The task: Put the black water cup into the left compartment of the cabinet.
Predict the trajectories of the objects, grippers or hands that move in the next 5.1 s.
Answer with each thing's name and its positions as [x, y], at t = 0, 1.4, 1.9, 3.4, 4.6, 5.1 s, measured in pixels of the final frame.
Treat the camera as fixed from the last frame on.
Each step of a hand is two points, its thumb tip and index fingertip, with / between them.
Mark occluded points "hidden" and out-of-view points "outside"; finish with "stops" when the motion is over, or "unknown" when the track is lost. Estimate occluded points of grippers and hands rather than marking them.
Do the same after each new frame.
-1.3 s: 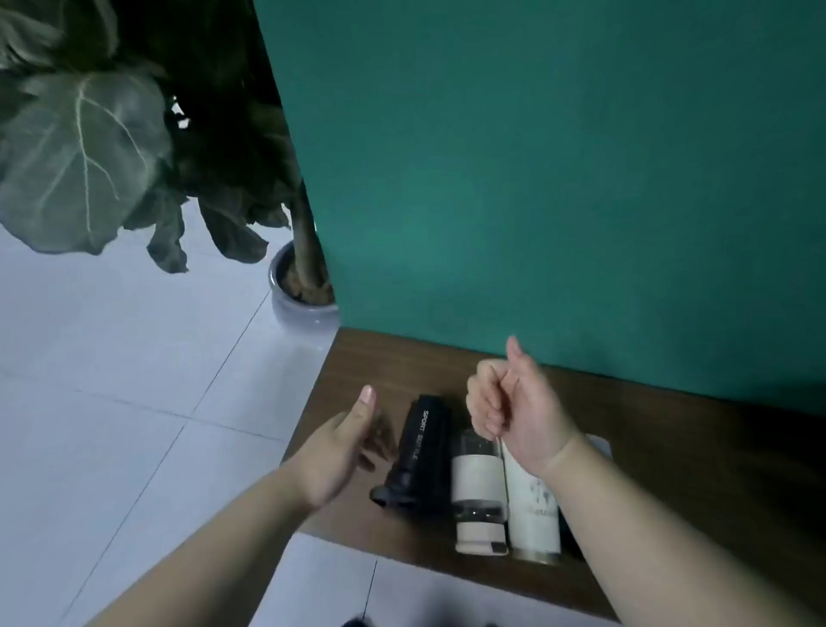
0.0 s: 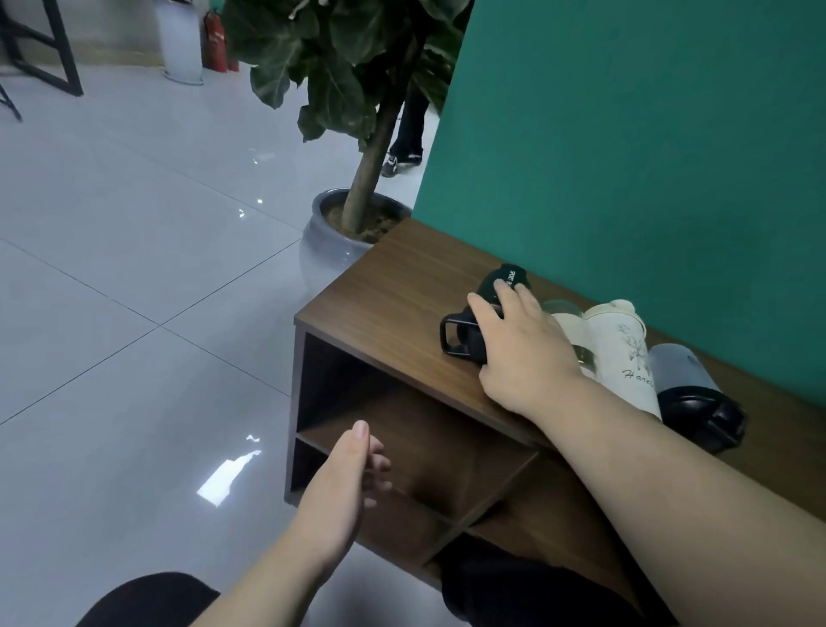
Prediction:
black sports water cup: [484, 314] [359, 427] [357, 409] [350, 405] stops
left hand: [358, 419]/[386, 452] [328, 427]/[352, 444] [318, 441]/[335, 443] [316, 431]/[323, 443] [302, 432]/[307, 443] [340, 498]/[349, 498]
right hand: [490, 363]/[476, 289] [328, 464]/[378, 399] [326, 429]/[386, 384] [327, 418]/[385, 381] [341, 464]/[390, 418] [518, 448]/[528, 412]

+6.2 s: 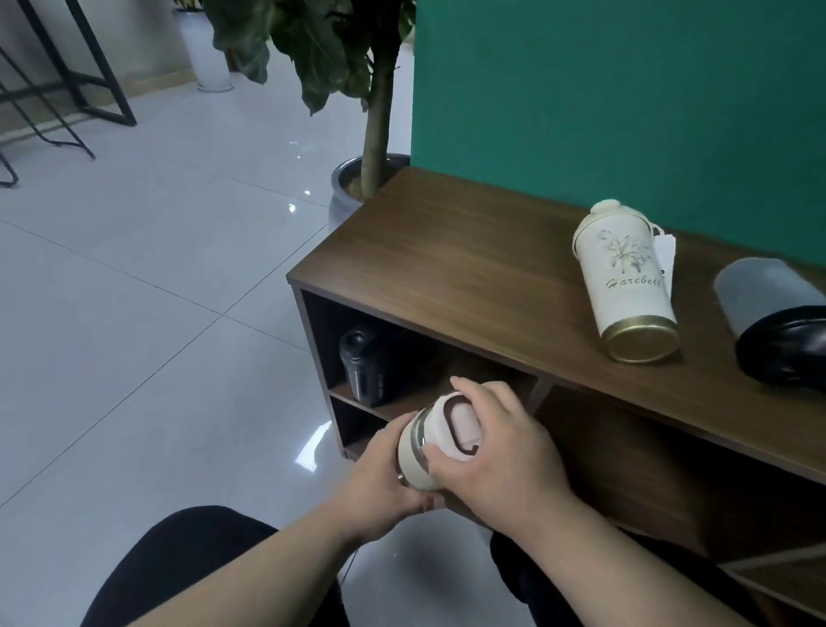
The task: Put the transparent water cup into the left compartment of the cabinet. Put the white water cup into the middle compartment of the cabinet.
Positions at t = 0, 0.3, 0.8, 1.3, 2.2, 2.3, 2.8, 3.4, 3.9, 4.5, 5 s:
transparent cup with pink lid and cream sleeve: [436, 440] [444, 404] [445, 390] [444, 389] [444, 388] [444, 388] [443, 387] [454, 397] stops
white floral cup with strap: [625, 282] [625, 282] [625, 282] [625, 282] [625, 282] [625, 282] [625, 282] [625, 282] [601, 278] [649, 423] [608, 501]
left hand: [447, 505]/[432, 422] [440, 454]/[441, 394] [434, 434]/[431, 390] [434, 437]/[426, 397] [432, 436]/[425, 402] [431, 436]/[425, 402] [429, 443]/[425, 392] [437, 477]/[441, 467] [549, 377]/[543, 374] [665, 494]/[648, 386] [612, 571]/[613, 471]
right hand: [424, 449]/[446, 377] [424, 426]/[446, 369] [422, 391]/[447, 371] [421, 391]/[444, 369] [421, 391]/[452, 371] [421, 391]/[455, 371] [418, 400]/[461, 368] [544, 408]/[540, 395] [601, 289]/[645, 282] [680, 528]/[722, 398] [601, 555]/[605, 500]

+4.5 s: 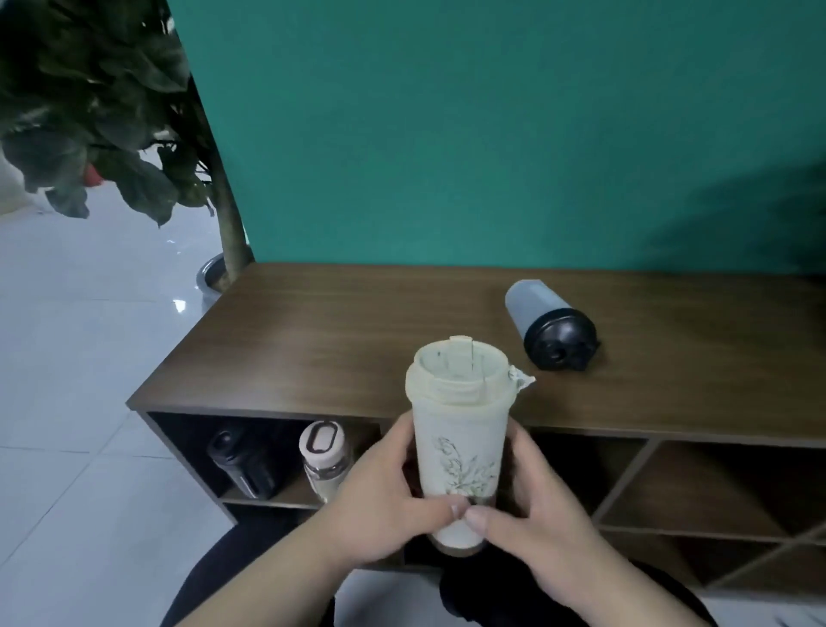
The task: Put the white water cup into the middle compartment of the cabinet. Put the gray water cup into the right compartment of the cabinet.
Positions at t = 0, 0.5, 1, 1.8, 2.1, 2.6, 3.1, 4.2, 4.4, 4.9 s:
white floral cup with strap: [461, 440] [469, 514] [456, 474] stops
gray shaker cup with black lid: [551, 324] [551, 324] [551, 324] [551, 324] [551, 324] [551, 324] [551, 324] [520, 357] [527, 424] [551, 512]
left hand: [461, 498]/[441, 413] [477, 577]/[461, 487] [466, 517]/[446, 455] [450, 509]/[440, 478] [449, 514]/[436, 483] [452, 540]/[436, 486] [457, 524]/[454, 516] [470, 475]/[480, 467] [489, 474]/[483, 438] [519, 539]/[505, 499]
right hand: [446, 526]/[472, 410] [459, 567]/[454, 517] [440, 509]/[444, 477] [442, 492]/[446, 456] [442, 490]/[449, 453] [451, 533]/[459, 517] [543, 385]/[598, 350] [510, 400]/[549, 344] [541, 483]/[561, 400] [617, 540]/[602, 453]

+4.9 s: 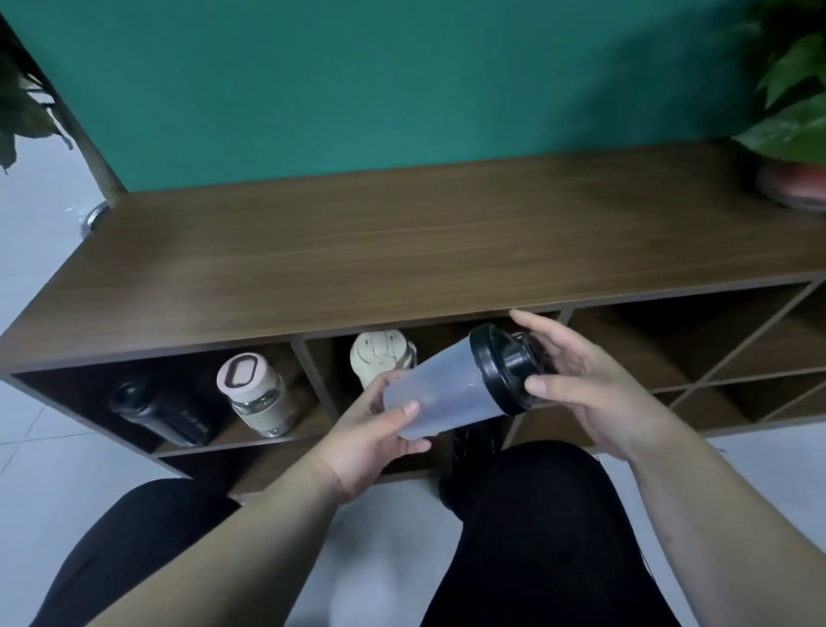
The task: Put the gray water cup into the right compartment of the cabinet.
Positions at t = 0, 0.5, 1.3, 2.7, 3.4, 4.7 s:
gray shaker cup with black lid: [462, 384] [469, 376] [471, 376] [471, 378] [473, 377] [488, 376]
left hand: [429, 413]/[425, 385] [477, 423]/[456, 384] [475, 401]/[457, 374] [485, 396]/[460, 358] [478, 420]/[464, 393] [382, 386]/[367, 357]
right hand: [518, 394]/[507, 320] [460, 389]/[479, 332] [458, 386]/[476, 336] [463, 387]/[471, 341] [469, 395]/[481, 330] [370, 380]/[384, 335]

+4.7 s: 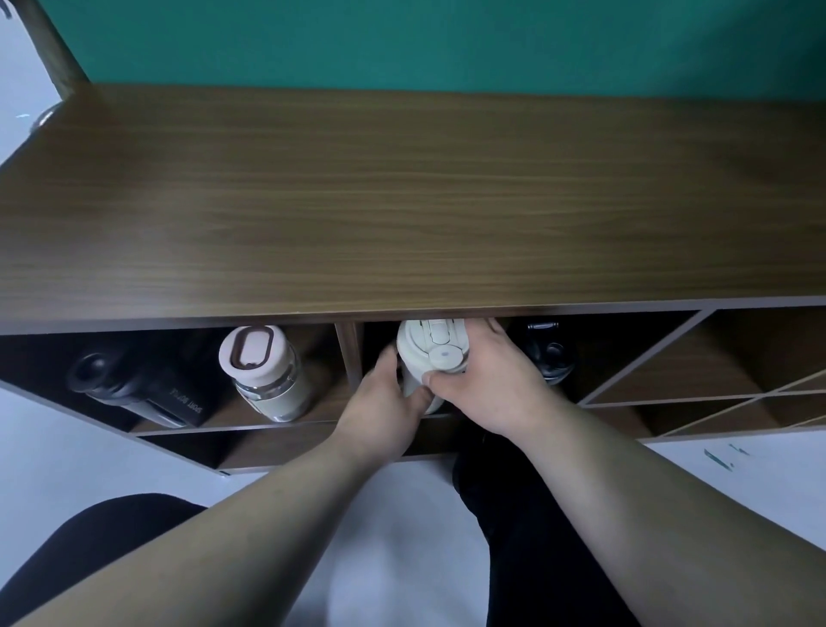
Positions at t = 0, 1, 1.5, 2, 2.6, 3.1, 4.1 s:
black sports water cup: [139, 385] [139, 385] [139, 385] [139, 385] [139, 385] [181, 372] [202, 366]
left hand: [435, 378]/[412, 337] [267, 445]/[261, 406] [262, 400]/[235, 357] [262, 385]/[240, 379] [164, 437]/[156, 421] [118, 420]/[101, 381] [149, 406]/[128, 380]
right hand: [426, 374]/[442, 315] [282, 448]/[280, 371] [231, 391]/[256, 340] [242, 382]/[254, 341] [193, 423]/[197, 340] [106, 410]/[156, 329] [122, 399]/[169, 339]

